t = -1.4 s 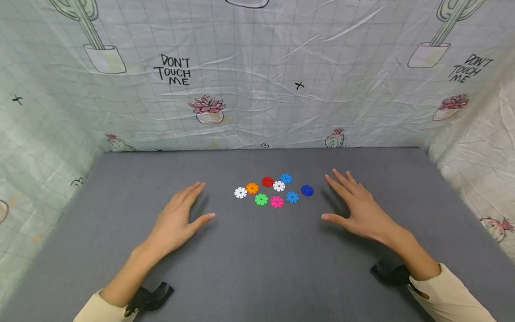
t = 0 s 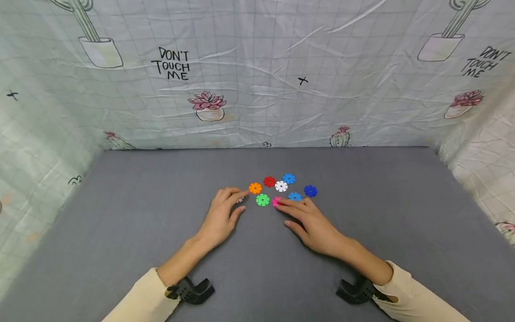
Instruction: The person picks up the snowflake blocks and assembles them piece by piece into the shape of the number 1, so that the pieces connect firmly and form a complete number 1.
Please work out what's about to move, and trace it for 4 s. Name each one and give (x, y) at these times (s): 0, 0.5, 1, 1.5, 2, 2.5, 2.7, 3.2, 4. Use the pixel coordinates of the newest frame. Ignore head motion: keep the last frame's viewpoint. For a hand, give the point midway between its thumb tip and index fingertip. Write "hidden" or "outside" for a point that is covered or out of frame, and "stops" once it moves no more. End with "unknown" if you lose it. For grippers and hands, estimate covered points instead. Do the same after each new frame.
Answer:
white snowflake block: (240, 197) (236, 202) (236, 205) (241, 203) (251, 210) (259, 224) (261, 227) (263, 232) (265, 235)
pink snowflake block: (278, 203) (277, 210) (279, 218) (282, 222) (284, 225) (278, 226) (275, 229) (276, 232) (275, 239)
left hand: (245, 201) (241, 202) (241, 205) (242, 200) (252, 209) (259, 222) (261, 226) (263, 231) (264, 238)
right hand: (279, 215) (279, 215) (278, 220) (277, 223) (280, 224) (277, 223) (275, 226) (275, 229) (276, 237)

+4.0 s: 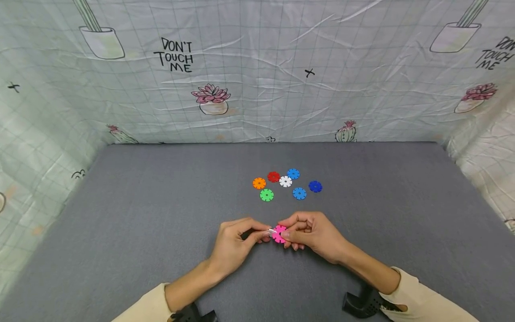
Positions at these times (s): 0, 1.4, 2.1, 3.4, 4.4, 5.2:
white snowflake block: (270, 231) (265, 228) (261, 232) (258, 228) (258, 226) (255, 225)
pink snowflake block: (280, 234) (277, 229) (274, 232) (271, 230) (269, 228) (267, 225)
light blue snowflake block: (299, 193) (299, 193) (299, 193) (299, 193) (299, 199) (287, 219)
right hand: (280, 232) (279, 226) (277, 231) (300, 195) (297, 198) (287, 219)

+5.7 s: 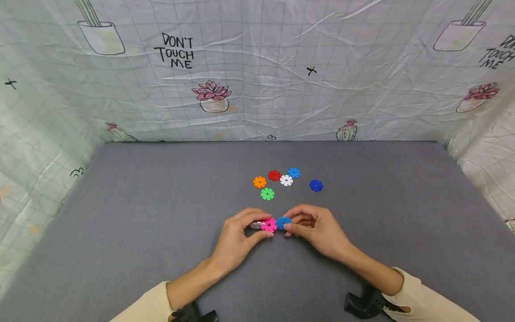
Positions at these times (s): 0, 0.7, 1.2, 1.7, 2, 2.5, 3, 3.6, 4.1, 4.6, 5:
white snowflake block: (257, 225) (256, 227) (255, 228) (256, 229) (256, 229) (255, 226) (255, 231) (253, 231) (251, 232) stops
light blue snowflake block: (283, 224) (282, 226) (282, 228) (281, 229) (281, 230) (279, 226) (279, 227) (277, 228) (273, 229) stops
right hand: (283, 225) (281, 227) (281, 229) (280, 231) (280, 232) (280, 227) (281, 227) (279, 229) (279, 231) (279, 230) (292, 212)

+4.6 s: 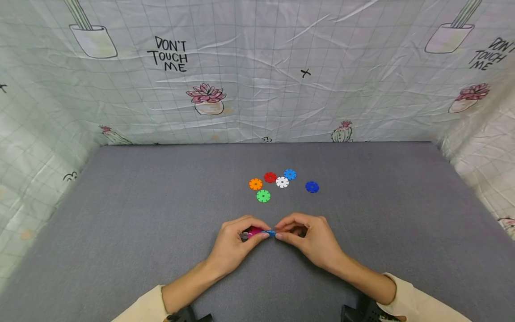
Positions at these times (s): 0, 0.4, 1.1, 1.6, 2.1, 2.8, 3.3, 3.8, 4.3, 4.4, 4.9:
dark blue snowflake block: (311, 187) (311, 187) (312, 186) (312, 187) (314, 187) (305, 191) (295, 204) (286, 220) (282, 229) (281, 229) (276, 231)
right hand: (275, 232) (287, 214) (311, 185) (312, 186) (311, 186) (302, 189) (291, 204) (282, 221) (278, 229) (277, 230) (273, 232)

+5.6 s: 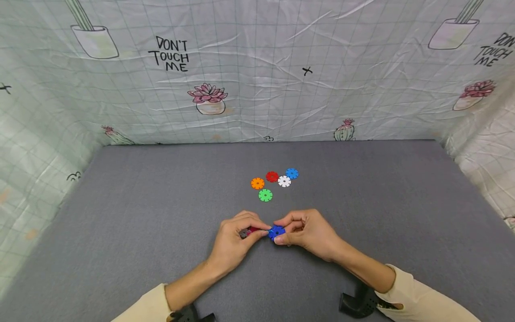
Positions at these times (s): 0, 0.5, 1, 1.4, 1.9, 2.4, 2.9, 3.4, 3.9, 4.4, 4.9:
right hand: (273, 234) (273, 231) (279, 223) (277, 225) (274, 226) (275, 224) (280, 209) (269, 197) (264, 195) stops

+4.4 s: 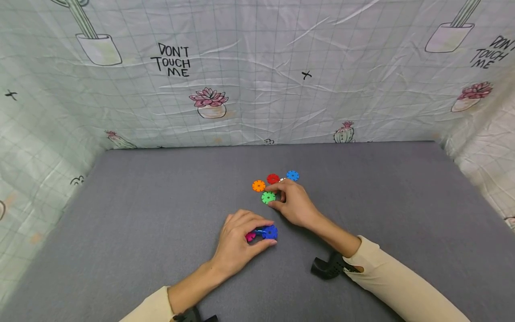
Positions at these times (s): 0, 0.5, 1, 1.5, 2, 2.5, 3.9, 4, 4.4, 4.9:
green snowflake block: (268, 198) (270, 196) (279, 200) (285, 213) (283, 225) (283, 226) (279, 232) stops
right hand: (265, 197) (267, 195) (276, 199) (283, 214) (283, 225) (282, 227) (280, 239) stops

